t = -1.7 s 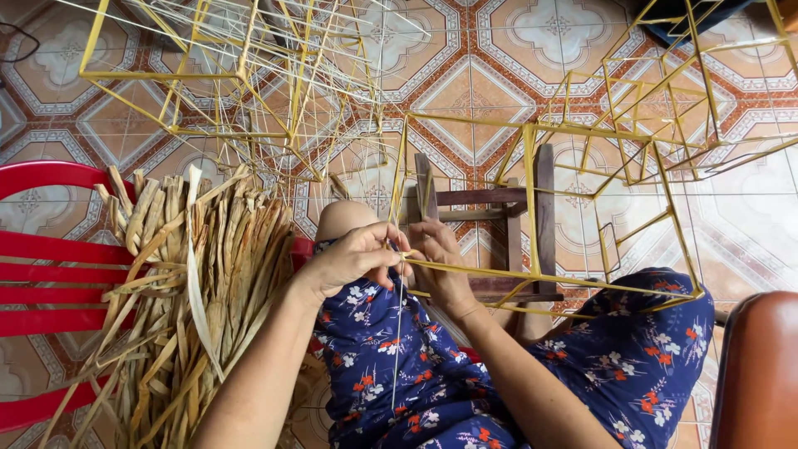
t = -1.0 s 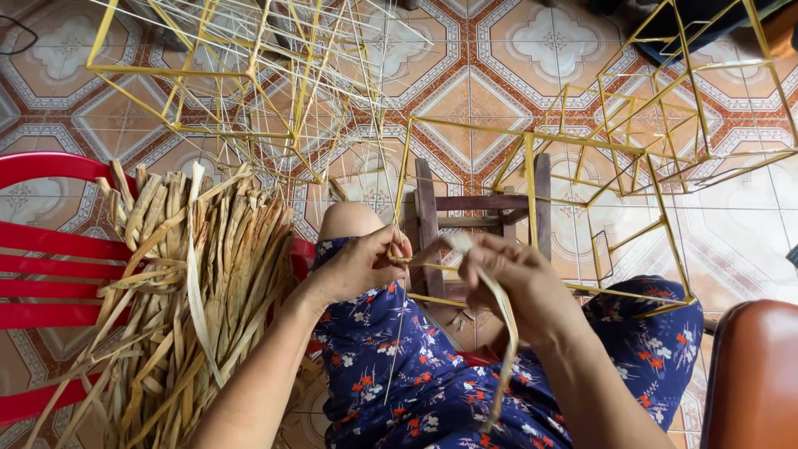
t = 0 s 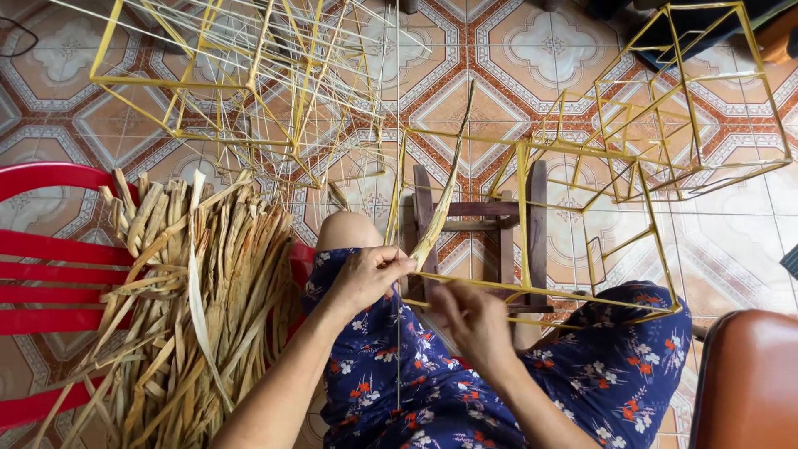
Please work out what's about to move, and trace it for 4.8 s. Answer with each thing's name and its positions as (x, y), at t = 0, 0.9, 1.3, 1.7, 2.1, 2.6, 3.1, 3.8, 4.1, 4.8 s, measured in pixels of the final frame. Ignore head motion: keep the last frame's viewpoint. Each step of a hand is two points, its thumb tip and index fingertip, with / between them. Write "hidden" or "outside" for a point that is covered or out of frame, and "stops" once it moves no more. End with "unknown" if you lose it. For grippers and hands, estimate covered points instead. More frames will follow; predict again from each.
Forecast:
yellow rectangular wire frame: (526, 224) (525, 226) (502, 217) (502, 216) (503, 215) (501, 214) (521, 221) (517, 215) stops
flat dried fibre strip: (446, 197) (466, 199) (447, 188) (450, 186) (448, 189) (444, 192) (454, 194) (439, 192) (432, 197) (441, 180)
thin pale stick: (398, 224) (400, 222) (386, 142) (385, 154) (382, 157) (378, 155) (405, 185) (400, 180) (401, 172) (405, 169)
thin pale stick: hidden hidden hidden (789, 437) outside outside (675, 323) (444, 172) (443, 170) (419, 191)
left hand: (412, 260)/(410, 270) (411, 256)/(412, 258) (396, 248)/(397, 249) (396, 243)/(392, 250) (399, 244)/(393, 250) (396, 245)/(391, 249) (409, 245)/(407, 247) (405, 236)/(405, 235) stops
right hand: (436, 288)/(438, 296) (448, 239)/(445, 238) (735, 365)/(736, 354) outside outside outside unknown

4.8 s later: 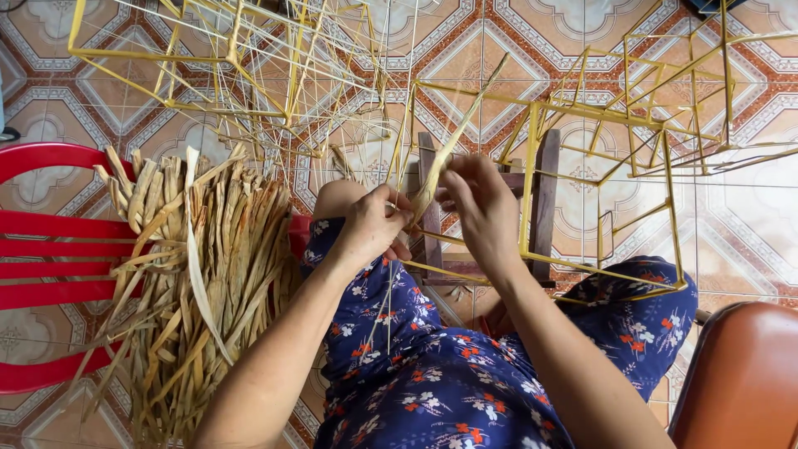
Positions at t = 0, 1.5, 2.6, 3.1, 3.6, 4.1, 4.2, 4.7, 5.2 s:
yellow rectangular wire frame: (530, 187) (537, 189) (545, 186) (522, 177) (513, 186) (515, 185) (513, 184) (514, 186) (523, 191)
flat dried fibre strip: (446, 150) (478, 241) (481, 247) (432, 201) (504, 220) (509, 216) (507, 214) (508, 220) (514, 222)
thin pale stick: (407, 137) (410, 148) (419, 151) (417, 136) (401, 117) (398, 114) (397, 114) (397, 122) (402, 151)
thin pale stick: (421, 162) (418, 168) (451, 161) (441, 146) (431, 133) (431, 129) (429, 128) (432, 131) (441, 146)
thin pale stick: hidden hidden hidden hidden (787, 395) outside outside outside hidden
left hand: (407, 212)/(405, 208) (423, 243)/(417, 226) (403, 219)/(404, 195) (424, 221)/(418, 236) (419, 215)/(417, 226) (420, 214)/(418, 225) (419, 214)/(418, 224) (419, 217)/(419, 224) (428, 220)/(425, 226)
right hand: (448, 182)/(446, 181) (464, 189)/(441, 204) (488, 248)/(465, 258) (705, 227)/(668, 203) outside outside outside (776, 430)/(784, 433) outside

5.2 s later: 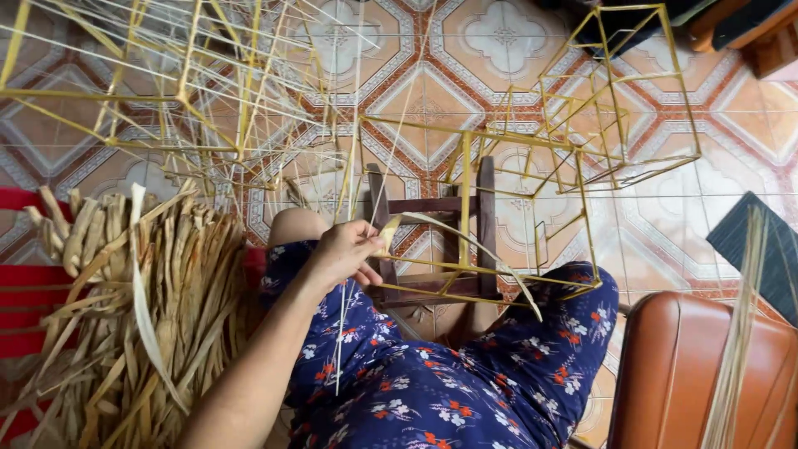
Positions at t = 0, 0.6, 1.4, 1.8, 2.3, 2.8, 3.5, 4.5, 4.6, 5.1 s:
flat dried fibre strip: (461, 234) (452, 230) (479, 253) (460, 248) (404, 232) (426, 263) (402, 258) (451, 174) (468, 174) (433, 179)
thin pale stick: (352, 175) (348, 177) (351, 174) (342, 174) (350, 176) (339, 175) (353, 172) (365, 158) (363, 156) (354, 147)
thin pale stick: (388, 168) (388, 168) (389, 171) (386, 167) (369, 169) (363, 168) (362, 172) (371, 159) (370, 157) (362, 150)
thin pale stick: hidden hidden (416, 160) (409, 160) (394, 157) (385, 162) (389, 167) (399, 162) (396, 161) (383, 157)
left hand: (381, 239)/(379, 245) (379, 234)/(382, 238) (379, 231)/(380, 235) (379, 233)/(376, 231) (386, 236)/(390, 243) (388, 252)/(384, 236) (393, 237)/(391, 252) (407, 245)/(405, 249) (399, 240)/(398, 247) (396, 240)/(395, 245)
right hand: (750, 397)/(756, 400) (532, 146)/(532, 150) (405, 192)/(405, 201) (410, 279)/(407, 270) (387, 254)/(385, 244) (428, 275)/(425, 285) (408, 279)/(413, 248) (505, 192)/(477, 186) (572, 209)/(544, 199) (652, 384)/(662, 388)

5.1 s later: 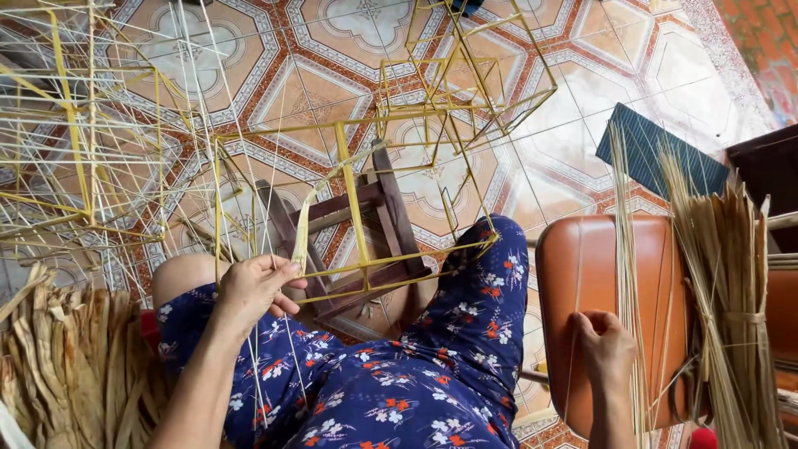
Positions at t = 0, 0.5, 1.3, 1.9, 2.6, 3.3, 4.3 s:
flat dried fibre strip: (314, 193) (316, 195) (303, 188) (311, 192) (344, 288) (320, 274) (318, 216)
thin pale stick: (214, 187) (220, 204) (204, 220) (205, 214) (201, 211) (206, 210) hidden
thin pale stick: (224, 187) (227, 202) (229, 212) (230, 207) (226, 205) (227, 206) hidden
thin pale stick: (252, 187) (260, 196) (269, 193) (266, 191) (261, 197) (262, 198) (258, 191)
thin pale stick: (577, 293) (598, 211) (301, 183) (293, 184) (276, 194) (282, 194) hidden
right hand: (576, 317)/(586, 317) (595, 219)/(592, 209) (311, 217)/(312, 218) (326, 293)/(323, 284) (354, 289)/(353, 305) (333, 296)/(328, 268) (590, 271)/(587, 267)

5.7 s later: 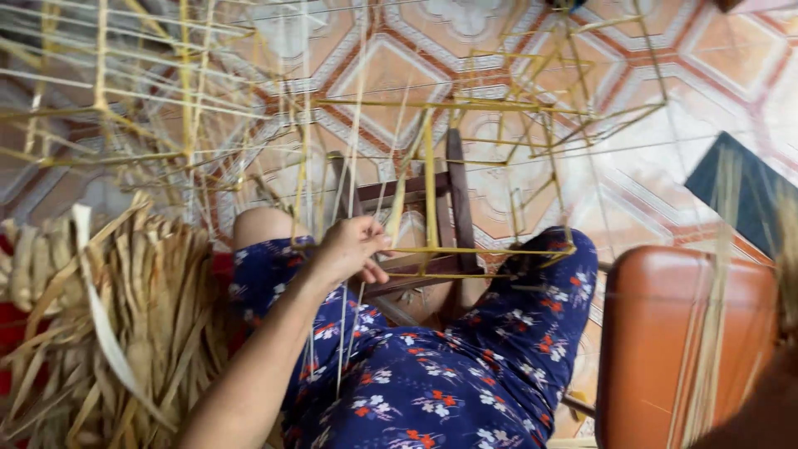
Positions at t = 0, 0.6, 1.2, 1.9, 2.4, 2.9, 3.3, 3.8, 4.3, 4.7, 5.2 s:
flat dried fibre strip: (403, 187) (383, 179) (377, 201) (404, 261) (410, 214) (405, 260) (450, 290) (402, 217) (422, 182) (413, 185) (406, 173)
thin pale stick: hidden (294, 174) (287, 171) (295, 169) (289, 166) (288, 162) (292, 152) (297, 140) (301, 127) (291, 147) (289, 152)
thin pale stick: (308, 168) (315, 172) (309, 170) (311, 169) (311, 165) (309, 162) (308, 159) (331, 147) (352, 137) (345, 153) (307, 161)
thin pale stick: (352, 162) (342, 164) (346, 162) (348, 161) (348, 158) (349, 161) (354, 159) (368, 151) (380, 145) (370, 156) (354, 155)
thin pale stick: (368, 168) (357, 163) (358, 161) (363, 160) (378, 157) (378, 161) (385, 158) (393, 155) (401, 151) (384, 153) (363, 155)
thin pale stick: hidden (414, 171) (398, 159) (388, 159) (390, 157) (388, 161) hidden hidden hidden hidden (403, 154)
thin pale stick: hidden hidden hidden hidden hidden hidden hidden hidden (677, 320) (698, 347) (525, 144)
left hand: (386, 238)/(385, 243) (382, 233)/(386, 234) (380, 230)/(381, 230) (387, 232)/(390, 240) (399, 240)/(387, 239) (390, 233)/(392, 242) (375, 235)/(375, 211) (398, 239)/(399, 246) (395, 232)/(394, 244) (393, 233)/(390, 236) (397, 227)/(396, 232)

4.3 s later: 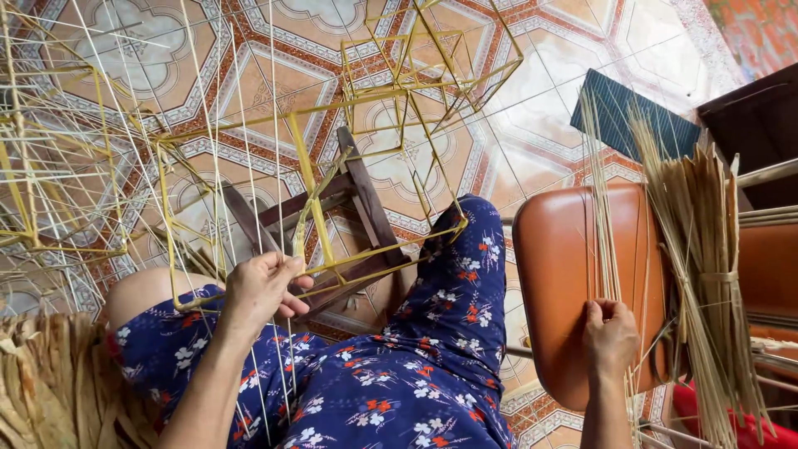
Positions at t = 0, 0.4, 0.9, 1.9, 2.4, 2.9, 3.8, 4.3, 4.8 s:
flat dried fibre strip: (312, 200) (303, 205) (291, 194) (286, 197) (322, 274) (358, 283) (343, 280) (352, 292) (363, 277)
thin pale stick: (147, 181) (145, 205) (144, 211) (143, 224) hidden hidden (140, 233) stops
thin pale stick: (216, 175) (216, 193) (173, 215) (167, 217) (174, 209) (165, 209) (167, 225) stops
thin pale stick: (251, 175) (245, 188) (227, 192) (219, 195) (232, 195) (228, 195) (222, 202) (223, 208) (231, 196)
thin pale stick: (277, 175) (259, 181) (237, 189) (234, 191) (250, 191) (259, 188) (231, 199) (239, 202) (247, 192)
thin pale stick: hidden hidden (280, 177) (261, 183) (280, 184) (271, 185) (285, 204) (273, 204) (283, 189)
thin pale stick: (589, 256) (599, 284) (391, 137) (286, 170) (310, 171) (299, 179) (308, 183) (291, 190) (296, 179)
left hand: (297, 259)/(302, 270) (297, 260)/(296, 263) (299, 252)/(301, 257) (294, 255)/(291, 255) (299, 259)/(309, 260) (313, 268)/(307, 260) (260, 279)/(268, 257) (309, 366)/(303, 337) (314, 266)/(296, 232)
right hand: (590, 302)/(599, 305) (610, 262)/(604, 259) (417, 79)/(421, 83) (325, 266)/(328, 266) (315, 282)/(312, 271) (336, 256)/(330, 276) (351, 287)/(358, 294) (367, 300)/(361, 302) (380, 283)/(367, 286)

